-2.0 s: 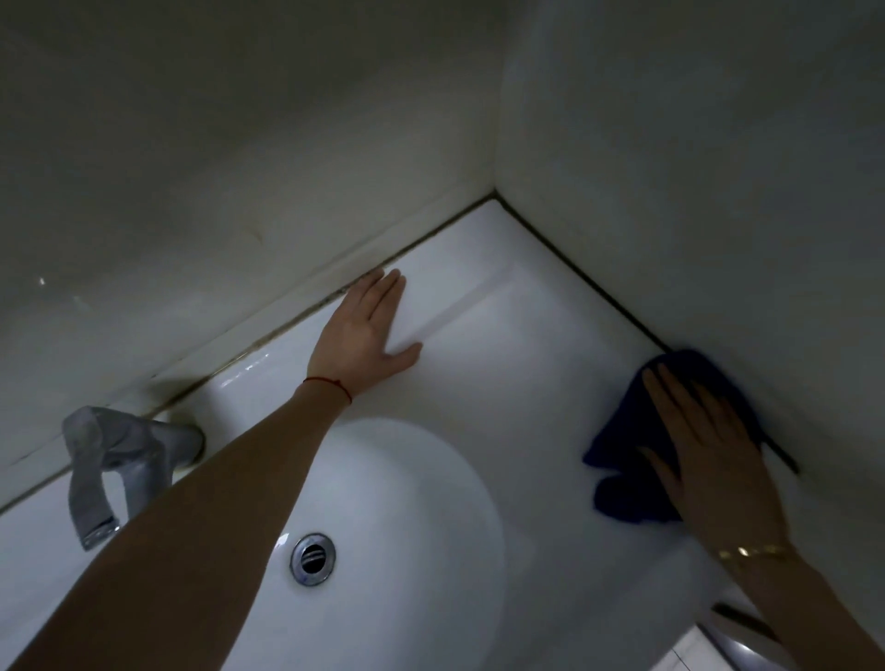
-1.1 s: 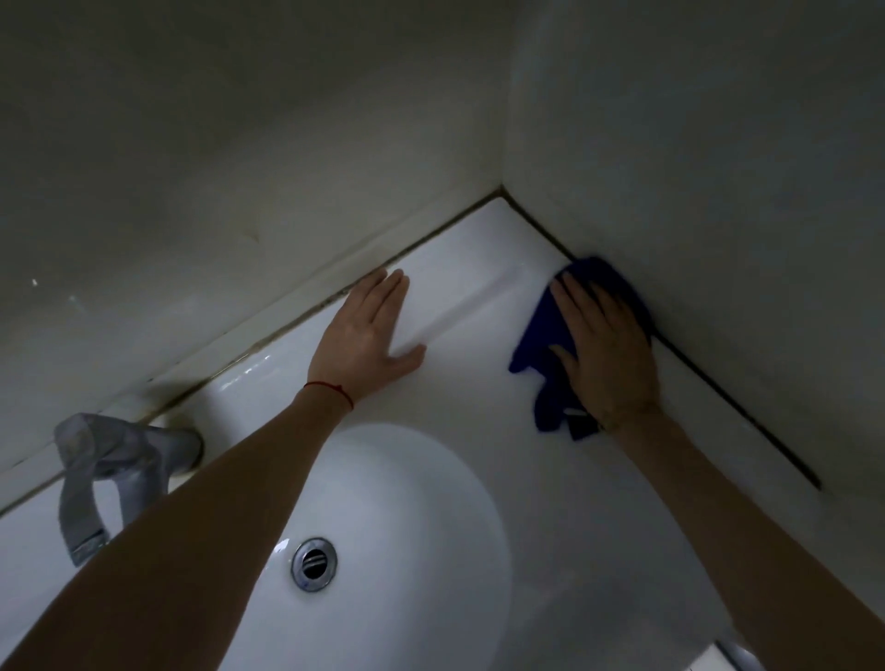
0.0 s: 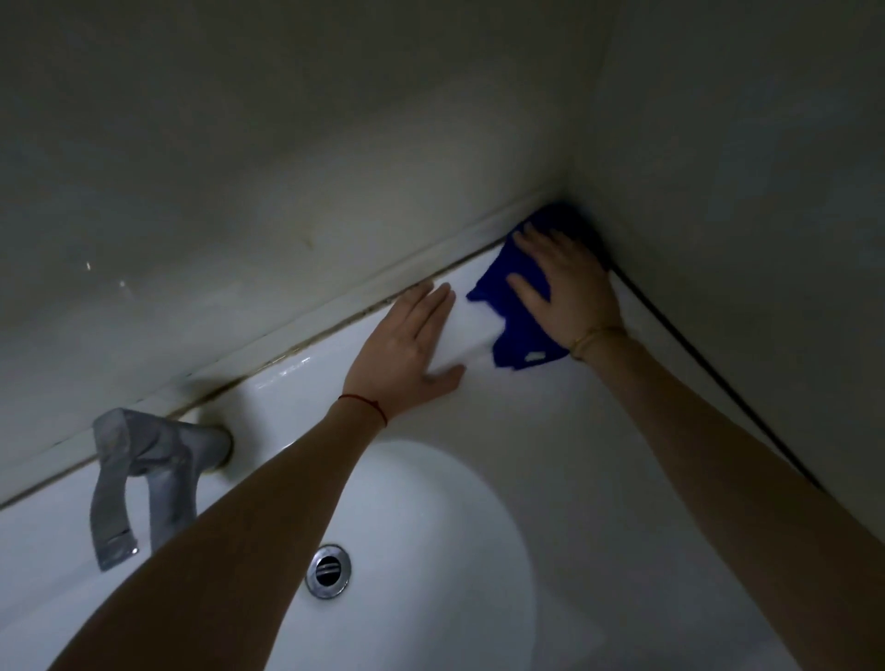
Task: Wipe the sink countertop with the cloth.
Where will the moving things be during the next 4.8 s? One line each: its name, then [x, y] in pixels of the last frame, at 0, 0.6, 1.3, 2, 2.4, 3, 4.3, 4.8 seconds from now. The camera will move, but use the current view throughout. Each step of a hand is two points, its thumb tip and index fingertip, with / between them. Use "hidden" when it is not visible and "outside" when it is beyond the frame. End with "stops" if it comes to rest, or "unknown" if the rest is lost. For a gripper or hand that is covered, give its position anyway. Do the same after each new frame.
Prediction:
blue cloth: [536, 286] [561, 301] [605, 349] [788, 580] [801, 603] [782, 630] outside outside
left hand: [461, 363]/[441, 293] [459, 364]/[442, 294] [458, 363]/[440, 296] [606, 550]/[614, 478] [635, 587]/[636, 512] [634, 585]/[633, 509] stops
right hand: [514, 276]/[522, 235] [542, 302]/[557, 254] [584, 354]/[598, 293] [748, 570]/[832, 537] [809, 582]/[878, 605] [789, 603]/[816, 632] outside outside

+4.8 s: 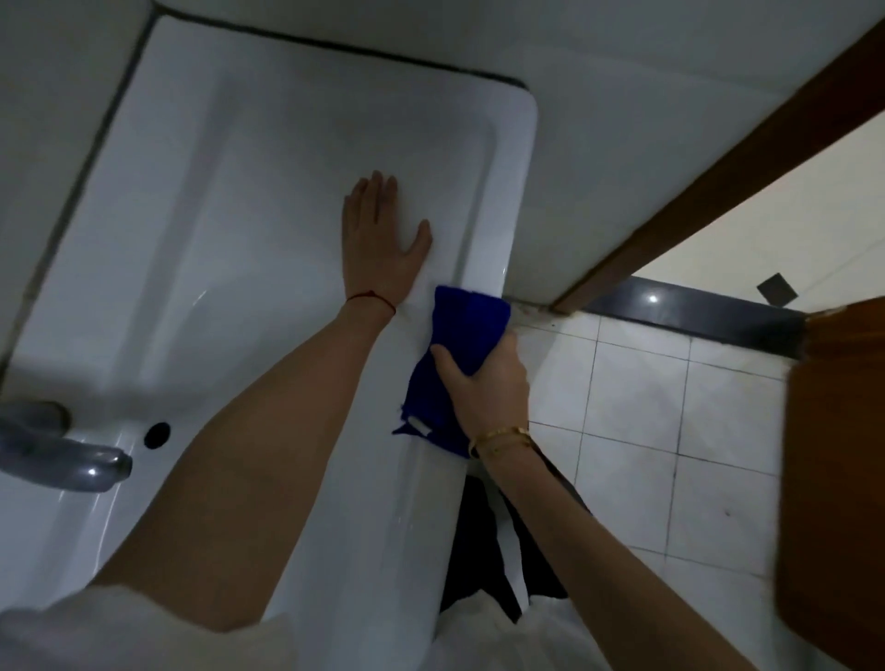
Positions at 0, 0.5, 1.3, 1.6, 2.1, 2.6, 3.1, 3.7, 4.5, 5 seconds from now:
blue cloth: [456, 362] [467, 313] [488, 223] [492, 202] [498, 168] [503, 141] [482, 243] [420, 500] [411, 573] outside
left hand: [421, 221]/[384, 178] [422, 221]/[385, 178] [424, 222]/[388, 180] [425, 220]/[387, 178] [425, 218]/[388, 174] [424, 220]/[388, 177] [402, 336]/[375, 298] outside outside outside
right hand: [435, 342]/[477, 337] [446, 295]/[486, 302] [467, 195]/[518, 196] [474, 174]/[530, 172] [481, 148]/[538, 146] [482, 118]/[531, 119] [459, 223]/[524, 213] [389, 502]/[471, 455] [372, 583]/[438, 528] outside/[414, 637]

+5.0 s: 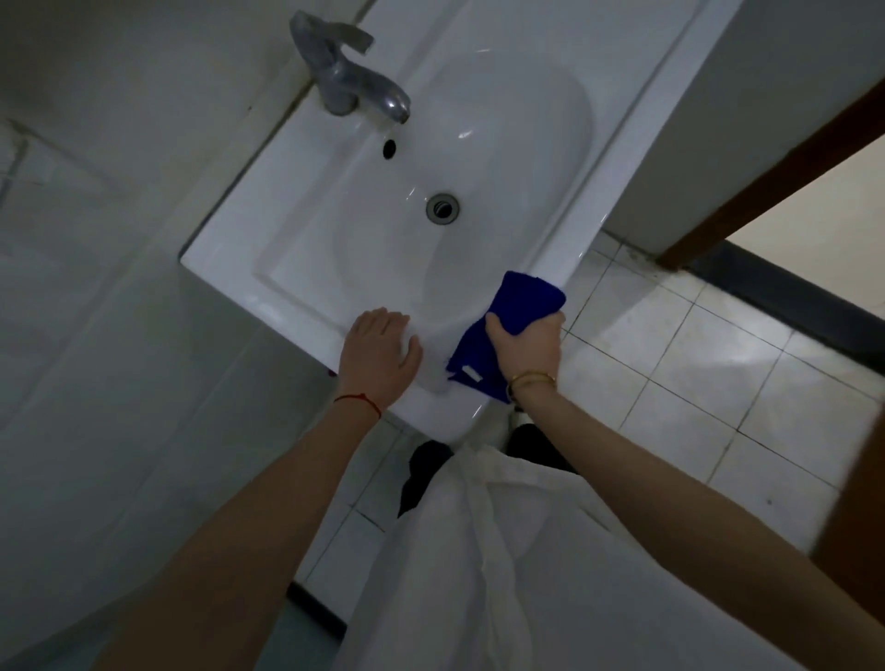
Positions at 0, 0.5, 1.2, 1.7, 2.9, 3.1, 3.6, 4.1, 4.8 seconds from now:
blue cloth: [506, 329] [462, 387] [487, 349] [486, 346] [567, 226] [582, 212] [561, 240] [479, 362] [490, 349]
left hand: [410, 341]/[400, 322] [392, 345]/[397, 322] [392, 347]/[397, 326] [390, 341]/[392, 323] [395, 311]/[380, 310] [393, 312]/[381, 310] [387, 324]/[385, 315] [388, 333]/[389, 320] [391, 336]/[385, 325]
right hand: [488, 312]/[534, 313] [448, 371]/[494, 376] [475, 329]/[524, 340] [475, 325]/[546, 323] [546, 212]/[624, 210] [561, 189]/[636, 186] [542, 220]/[618, 218] [464, 341]/[530, 333] [476, 328]/[538, 325]

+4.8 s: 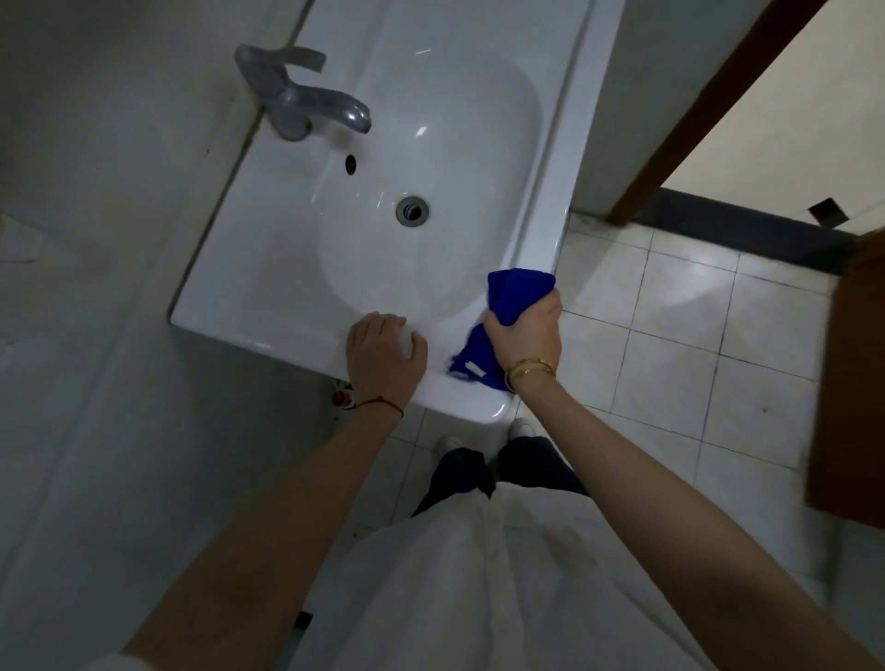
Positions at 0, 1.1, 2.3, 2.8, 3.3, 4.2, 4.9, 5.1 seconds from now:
blue cloth: [506, 324] [532, 263] [357, 254] [257, 236] [255, 250] [255, 242] [281, 185] [258, 235]
left hand: [409, 336]/[399, 328] [425, 352]/[385, 345] [308, 328]/[269, 329] [286, 320]/[244, 323] [289, 320]/[243, 324] [286, 318]/[233, 343] stops
right hand: [489, 307]/[544, 289] [510, 279]/[488, 263] [341, 257]/[307, 212] [226, 253]/[211, 238] [236, 272]/[210, 265] [239, 273]/[212, 258] [262, 215]/[239, 194] [234, 269]/[209, 250]

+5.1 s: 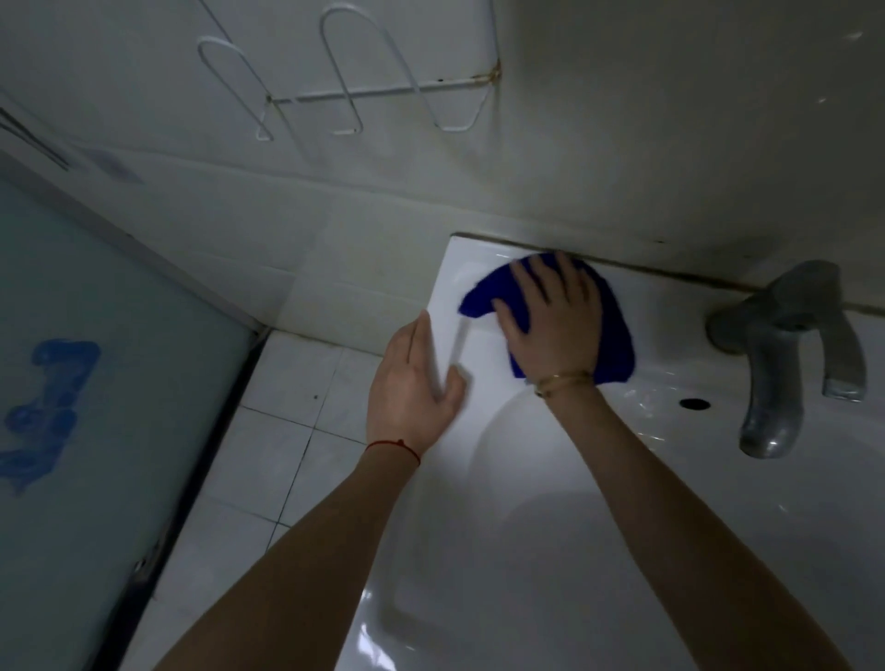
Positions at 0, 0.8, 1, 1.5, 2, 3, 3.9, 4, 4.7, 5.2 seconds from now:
blue cloth: [553, 315] [625, 333] [568, 318] [592, 319] [551, 309] [616, 322] [622, 324] [652, 332] [516, 380] [471, 474]
left hand: [454, 364]/[418, 312] [453, 364]/[417, 313] [454, 364]/[418, 312] [455, 366]/[418, 313] [455, 365]/[418, 313] [455, 366]/[419, 314] [452, 366]/[418, 315] [452, 366]/[420, 314] [435, 366]/[417, 313] [431, 374]/[433, 324]
right hand: [504, 298]/[527, 267] [576, 318]/[595, 286] [519, 301]/[538, 266] [540, 304]/[561, 268] [501, 301]/[520, 264] [566, 306]/[590, 271] [571, 321]/[584, 282] [601, 321]/[620, 287] [478, 383]/[475, 350] [443, 483]/[453, 435]

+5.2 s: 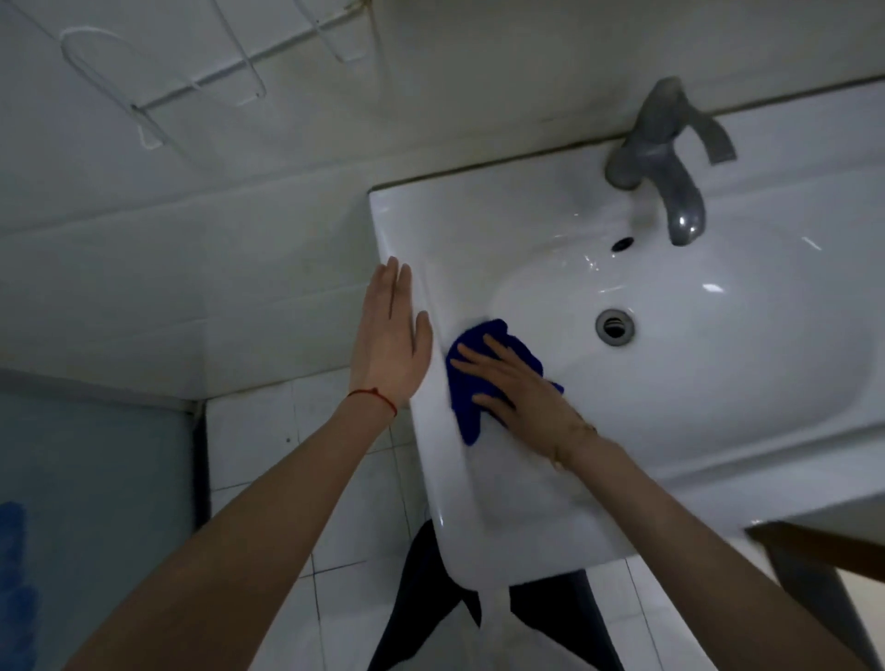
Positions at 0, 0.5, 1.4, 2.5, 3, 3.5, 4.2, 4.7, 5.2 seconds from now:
blue cloth: [492, 375] [537, 476] [487, 539] [417, 311] [425, 354] [440, 449] [437, 418] [460, 528] [551, 542]
left hand: [417, 311]/[397, 269] [426, 376]/[438, 341] [420, 412]/[444, 376] [380, 260]/[406, 226] [374, 241]/[401, 216] [374, 240]/[400, 216] [400, 295]/[416, 245] [431, 395]/[444, 347] [460, 450]/[450, 388]
right hand: [474, 395]/[461, 353] [496, 491]/[481, 456] [420, 558]/[482, 513] [376, 304]/[430, 290] [384, 338]/[439, 328] [401, 427]/[463, 422] [394, 407]/[451, 391] [415, 523]/[474, 491] [516, 531]/[540, 510]

